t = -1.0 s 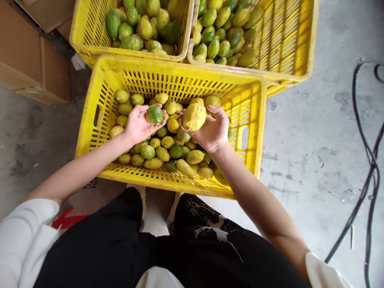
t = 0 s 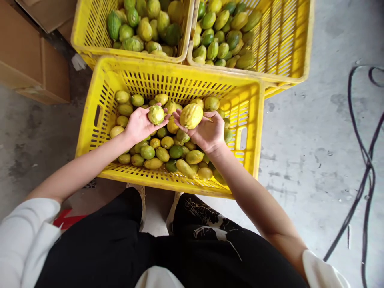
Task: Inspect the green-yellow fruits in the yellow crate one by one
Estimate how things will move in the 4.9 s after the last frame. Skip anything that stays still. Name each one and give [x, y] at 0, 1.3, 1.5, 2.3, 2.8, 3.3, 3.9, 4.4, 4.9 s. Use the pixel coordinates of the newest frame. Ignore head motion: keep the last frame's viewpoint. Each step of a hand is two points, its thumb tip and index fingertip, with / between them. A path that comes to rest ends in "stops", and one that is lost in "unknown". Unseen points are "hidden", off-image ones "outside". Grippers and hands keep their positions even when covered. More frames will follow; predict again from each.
large bumpy yellow lemon: [191, 116] [195, 115] [196, 119] [197, 116] [197, 118] [194, 114] [188, 116] [191, 120] [183, 121]
left hand: [150, 107]/[158, 102] [160, 106]/[156, 107] [161, 107]/[153, 110] [155, 107]/[159, 107] [158, 108]/[155, 107] [158, 104]/[161, 105] [149, 106]/[160, 100] [152, 98]/[158, 107] [149, 108]/[159, 103]
right hand: [203, 104]/[192, 104] [206, 99]/[196, 106] [202, 102]/[195, 108] [208, 104]/[197, 104] [200, 104]/[196, 106] [205, 105]/[195, 104] [202, 108]/[194, 103] [196, 110]/[194, 106] [195, 116]/[190, 107]

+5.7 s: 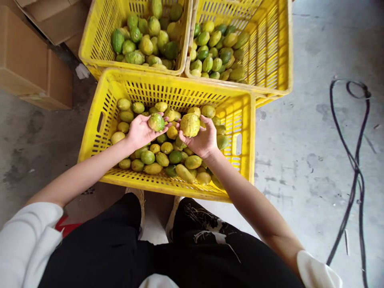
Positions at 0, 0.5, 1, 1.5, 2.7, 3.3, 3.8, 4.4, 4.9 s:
large bumpy yellow lemon: [190, 125] [191, 123] [180, 130] [167, 133] hidden hidden hidden hidden hidden
small yellow-green lemon: [161, 106] [161, 106] [161, 106] [161, 106] [161, 106] [161, 106] [160, 108] [160, 114] [161, 112]
left hand: [151, 115]/[160, 112] [155, 116]/[158, 115] [151, 122]/[157, 120] unknown
right hand: [197, 112]/[189, 116] [192, 112]/[191, 116] [185, 124]/[181, 122] [161, 136]/[159, 123] [162, 83]/[166, 69] [188, 119]/[181, 115] [189, 116]/[186, 109] [187, 120]/[184, 109] [188, 115]/[181, 106]

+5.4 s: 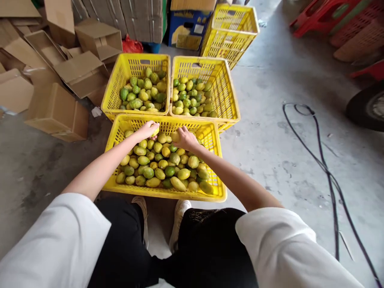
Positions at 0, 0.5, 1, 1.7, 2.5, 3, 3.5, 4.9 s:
small yellow-green lemon: [155, 130] [160, 130] [159, 136] [159, 141] [159, 140] stops
large smooth yellow lemon: [176, 137] [183, 136] [183, 138] [185, 142] [185, 140] [185, 140] [182, 140] [182, 140]
left hand: [159, 125]/[158, 127] [158, 126]/[161, 121] [162, 130]/[163, 129] [168, 134]/[164, 133] [160, 130]/[160, 130] [165, 131]/[163, 130] [157, 133]/[164, 128] [151, 134]/[167, 131]
right hand: [173, 145]/[175, 134] [178, 128]/[179, 128] [188, 129]/[183, 131] [185, 128]/[184, 132] [186, 128]/[184, 131] [185, 128]/[186, 130] [189, 130]/[183, 130] [186, 129]/[176, 136]

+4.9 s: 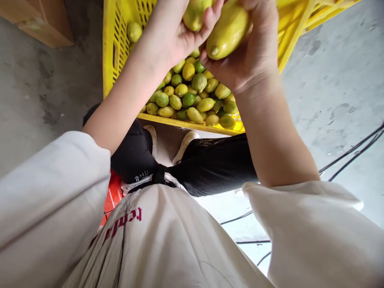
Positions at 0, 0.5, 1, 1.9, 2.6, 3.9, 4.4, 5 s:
small yellow-green lemon: [196, 11] [191, 29] [187, 43] [177, 64] [183, 60] [176, 60] [176, 63] [177, 71]
large smooth yellow lemon: [228, 29] [235, 42] [242, 53] [232, 70] [223, 62] [216, 64] [206, 64] [207, 68]

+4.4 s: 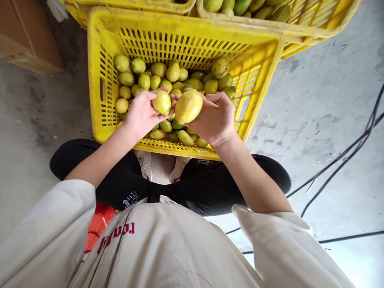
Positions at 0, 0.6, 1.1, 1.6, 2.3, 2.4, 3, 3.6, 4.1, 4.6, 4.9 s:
small yellow-green lemon: [161, 102] [163, 108] [167, 105] [159, 101] [157, 92] [158, 95] [163, 93] [172, 101] [167, 95] [155, 96] [154, 92]
large smooth yellow lemon: [188, 106] [190, 111] [194, 99] [205, 104] [224, 89] [220, 91] [200, 93] [206, 99] [224, 79] [213, 92] [205, 92]
left hand: [157, 92]/[165, 86] [170, 91]/[170, 95] [163, 97]/[167, 91] [167, 88]/[171, 86] [163, 83]/[160, 78] [166, 85]/[161, 78] [159, 87]/[168, 71] [173, 83]/[182, 84] [163, 81]/[169, 70] [145, 76]/[158, 75] [144, 84]/[151, 70]
right hand: [204, 89]/[193, 92] [190, 95]/[187, 98] [215, 74]/[195, 90] [211, 79]/[201, 87] [237, 71]/[216, 74] [231, 74]/[216, 75] [216, 84]/[205, 77] [220, 73]/[199, 82] [241, 72]/[229, 63] [225, 76]/[216, 74] [223, 85]/[211, 78]

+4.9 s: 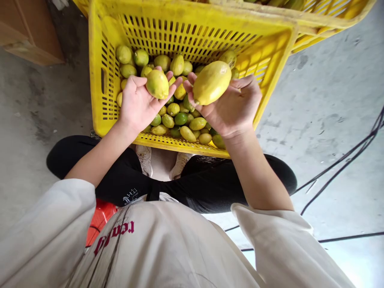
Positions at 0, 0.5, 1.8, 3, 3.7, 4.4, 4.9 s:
small yellow-green lemon: [157, 84] [166, 85] [175, 85] [167, 83] [176, 84] [174, 88] [166, 84]
large smooth yellow lemon: [212, 82] [214, 88] [218, 84] [217, 85] [215, 83] [213, 93] [219, 87]
left hand: [147, 74]/[154, 60] [168, 70]/[172, 58] [172, 72]/[178, 68] [166, 68]/[162, 51] [174, 73]/[183, 47] [169, 68]/[178, 58] [168, 67]/[174, 56]
right hand: [231, 74]/[219, 67] [223, 69]/[210, 74] [226, 61]/[216, 68] [227, 67]/[226, 67] [224, 69]/[214, 69] [227, 69]/[210, 74] [227, 68]/[214, 68]

